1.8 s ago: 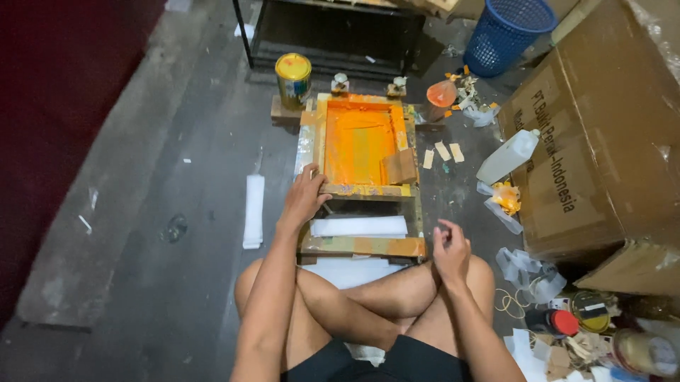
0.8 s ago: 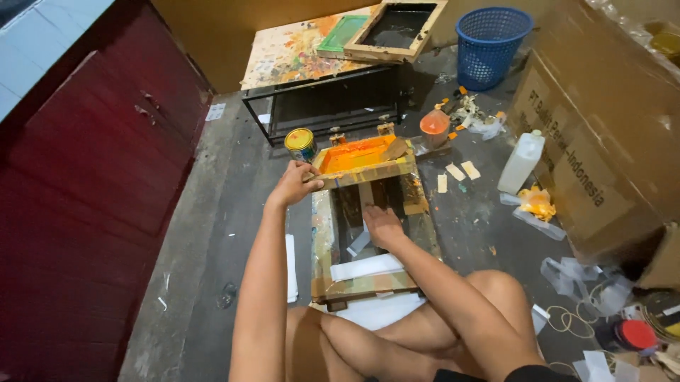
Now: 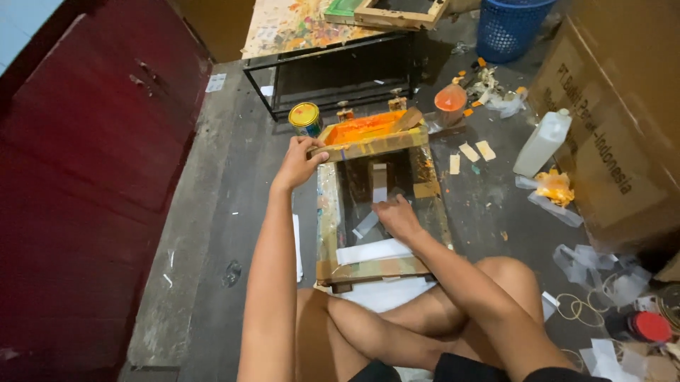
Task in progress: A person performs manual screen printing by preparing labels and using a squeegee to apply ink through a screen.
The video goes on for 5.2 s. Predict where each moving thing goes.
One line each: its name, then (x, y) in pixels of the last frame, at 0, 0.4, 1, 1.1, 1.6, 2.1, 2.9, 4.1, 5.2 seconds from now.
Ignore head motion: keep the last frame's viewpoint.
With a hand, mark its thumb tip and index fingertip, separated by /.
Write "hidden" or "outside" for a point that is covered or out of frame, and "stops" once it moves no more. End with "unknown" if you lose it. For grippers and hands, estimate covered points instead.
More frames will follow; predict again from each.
wooden printing screen with orange ink: (369, 134) (369, 164) (373, 176) (372, 178) (372, 171) stops
white label strip: (380, 197) (384, 257) (366, 273) (350, 271) (272, 255) (280, 239) (272, 238) (283, 237) (288, 241)
left hand: (327, 156)/(324, 147) (332, 208)/(326, 198) (340, 235)/(332, 222) (327, 224)/(320, 214) (276, 260)/(284, 259) (275, 262)/(278, 262) (272, 271)/(276, 271) (287, 257)/(262, 257) (284, 260)/(270, 258)
right hand: (382, 209)/(374, 211) (393, 272)/(383, 259) (366, 279)/(361, 268) (349, 274)/(344, 265) (286, 279)/(265, 269) (274, 247)/(275, 243) (270, 237)/(258, 229) (282, 220)/(287, 210) (276, 221)/(278, 209)

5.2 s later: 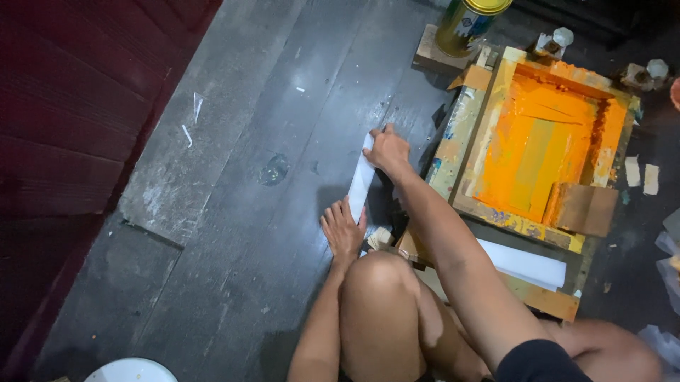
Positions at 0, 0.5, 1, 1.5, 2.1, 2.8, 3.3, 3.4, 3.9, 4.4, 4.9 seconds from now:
wooden printing screen with orange ink: (544, 150) (544, 150) (544, 150) (544, 150) (544, 150) (544, 150) (538, 171) (531, 170) (546, 163) (570, 132) (575, 108)
white label strip: (362, 177) (362, 178) (370, 193) stops
white label strip: hidden hidden hidden (494, 276) (515, 282) (540, 323) (558, 303) (566, 300) (559, 348) (542, 248) (554, 208)
left hand: (364, 210)/(346, 198) (365, 212)/(348, 200) (379, 221)/(347, 200) (396, 233)/(391, 227) (465, 278)/(471, 253) (530, 283)/(517, 282) (527, 251)/(509, 233) (506, 254)/(501, 231) (515, 234)/(515, 215) (562, 176)/(564, 155) (582, 136)/(579, 116)
right hand: (366, 151)/(373, 135) (374, 147)/(376, 138) (416, 187)/(414, 167) (521, 281)/(518, 268) (509, 278)/(515, 274) (537, 306)/(547, 299) (548, 314)/(551, 296) (554, 313)/(559, 294) (555, 359)/(549, 336) (534, 260)/(533, 237) (539, 221)/(548, 196)

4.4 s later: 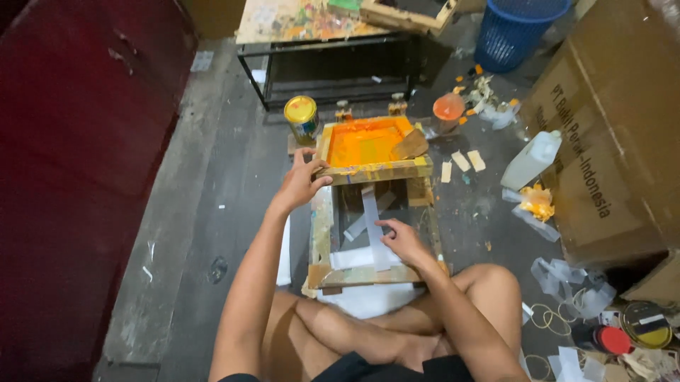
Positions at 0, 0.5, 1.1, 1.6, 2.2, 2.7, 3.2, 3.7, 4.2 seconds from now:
wooden printing screen with orange ink: (373, 150) (368, 136) (369, 135) (369, 136) (368, 142) (369, 145) (373, 167) (373, 179) (372, 181)
wooden squeegee: (410, 146) (410, 146) (410, 146) (410, 146) (410, 146) (410, 146) (410, 146) (410, 146) (393, 204)
white label strip: (374, 228) (371, 200) (369, 201) (368, 196) (366, 201) (368, 205) (372, 224) hidden hidden
left hand: (331, 180)/(327, 169) (326, 156)/(323, 147) (325, 153)/(321, 144) (325, 155)/(322, 146) (325, 165)/(322, 155) (327, 169)/(324, 159) (336, 217)/(331, 203) (339, 241)/(336, 230) (346, 230)/(340, 209)
right hand: (382, 239)/(375, 225) (374, 212)/(375, 194) (377, 231)/(367, 218) (371, 226)/(363, 212) (374, 224)/(365, 212) (375, 220)/(367, 214) (395, 267)/(391, 253) (420, 231)/(426, 211) (404, 211)/(417, 203)

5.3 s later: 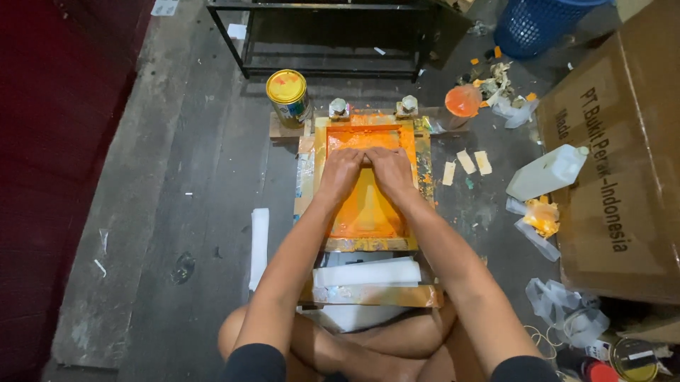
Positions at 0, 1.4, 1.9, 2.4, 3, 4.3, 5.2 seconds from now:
wooden squeegee: (367, 159) (370, 263) (369, 265) (368, 267) (366, 266) (367, 154) (369, 269)
left hand: (362, 160)/(363, 156) (358, 249)/(363, 250) (363, 250)/(363, 248) (363, 257)/(362, 251) (356, 257)/(360, 253) (360, 160)/(365, 150) (360, 252)/(363, 253)
right hand: (371, 160)/(362, 158) (385, 253)/(374, 254) (378, 253)/(372, 253) (378, 255)/(373, 252) (377, 253)/(372, 249) (373, 159)/(364, 152) (376, 255)/(368, 259)

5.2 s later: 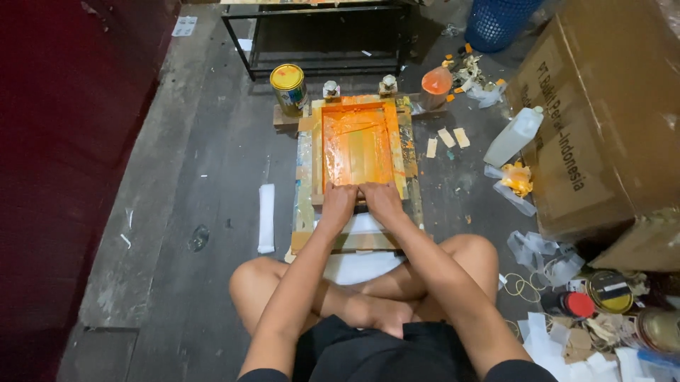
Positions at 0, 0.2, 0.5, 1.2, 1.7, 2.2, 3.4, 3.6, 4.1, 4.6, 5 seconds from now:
wooden squeegee: (360, 192) (360, 194) (360, 195) (359, 197) (359, 194) (360, 185) (355, 133) (358, 162) (361, 194) stops
left hand: (354, 192)/(356, 194) (353, 193)/(356, 197) (351, 195)/(355, 198) (349, 199)/(355, 200) (354, 196)/(355, 200) (352, 193)/(352, 193) (350, 139)/(350, 140) (351, 165)/(354, 167) (352, 195)/(356, 198) stops
right hand: (367, 190)/(360, 196) (368, 192)/(361, 195) (367, 193)/(361, 195) (367, 197)/(361, 195) (367, 195)/(361, 195) (369, 188)/(364, 190) (361, 129)/(355, 135) (364, 161)/(358, 165) (369, 195)/(360, 196) stops

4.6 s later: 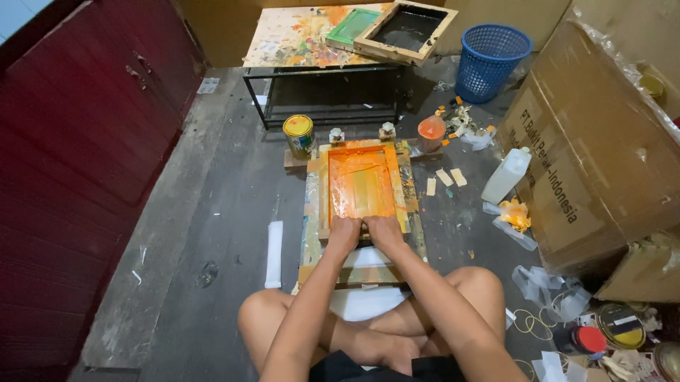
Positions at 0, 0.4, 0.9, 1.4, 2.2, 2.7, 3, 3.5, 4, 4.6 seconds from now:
wooden squeegee: (363, 225) (364, 226) (364, 224) (363, 223) (359, 164) (358, 156) (361, 181) (364, 219) (365, 222) (366, 227)
left hand: (354, 228)/(359, 227) (355, 227)/(358, 227) (354, 227)/(358, 227) (356, 226)/(357, 226) (352, 172)/(356, 164) (354, 160)/(356, 159) (353, 184)/(356, 186) (358, 221)/(360, 224) (355, 226)/(357, 228) (354, 228)/(356, 231)
right hand: (372, 223)/(363, 225) (373, 224)/(365, 229) (372, 223)/(365, 228) (372, 223)/(364, 224) (366, 166)/(357, 164) (362, 155)/(358, 158) (366, 179)/(361, 184) (373, 221)/(364, 220) (372, 223)/(367, 224) (371, 228)/(367, 229)

